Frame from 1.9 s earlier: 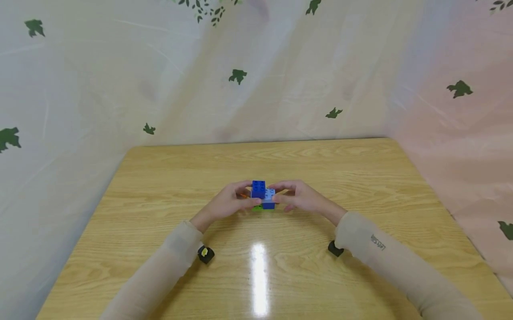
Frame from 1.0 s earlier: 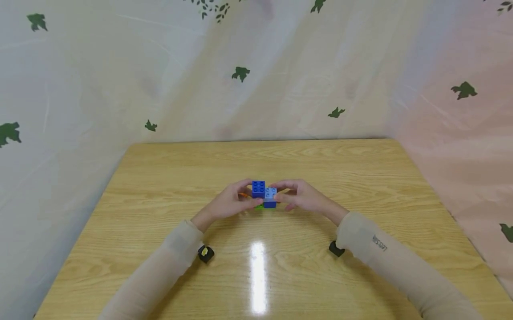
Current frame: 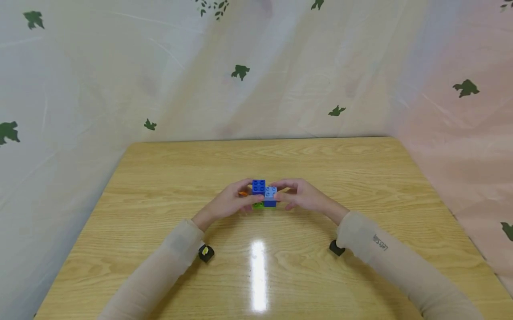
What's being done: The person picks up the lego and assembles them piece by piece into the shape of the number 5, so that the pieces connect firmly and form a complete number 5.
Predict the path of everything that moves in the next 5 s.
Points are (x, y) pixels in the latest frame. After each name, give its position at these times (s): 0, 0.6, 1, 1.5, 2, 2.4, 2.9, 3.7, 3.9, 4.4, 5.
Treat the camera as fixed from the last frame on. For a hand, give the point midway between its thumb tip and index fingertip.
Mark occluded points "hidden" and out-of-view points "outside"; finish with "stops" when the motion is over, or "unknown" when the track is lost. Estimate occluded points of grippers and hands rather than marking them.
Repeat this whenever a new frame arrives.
left hand: (264, 191) (264, 191) (264, 191) (264, 192) (262, 191) (245, 189) (245, 194) (243, 195) (243, 195) (243, 194) (240, 187)

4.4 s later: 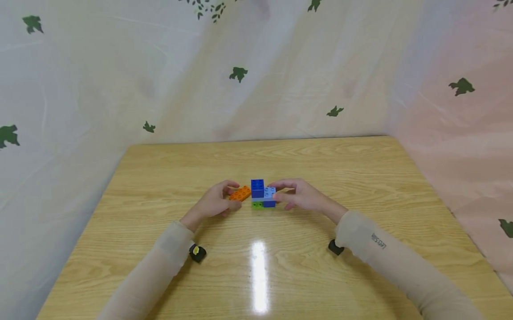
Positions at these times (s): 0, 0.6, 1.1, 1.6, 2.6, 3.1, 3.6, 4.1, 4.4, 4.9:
flat orange lego plate: (240, 193) (241, 187) (240, 177) (252, 176) (265, 184) stops
left hand: (242, 195) (239, 188) (236, 178) (246, 176) (260, 184) stops

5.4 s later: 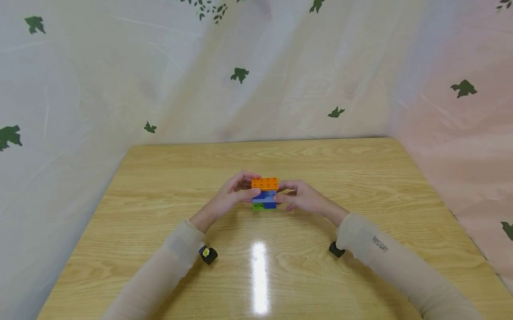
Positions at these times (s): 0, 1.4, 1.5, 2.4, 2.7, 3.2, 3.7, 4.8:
right hand: (273, 194) (273, 195) (273, 195) (275, 185) stops

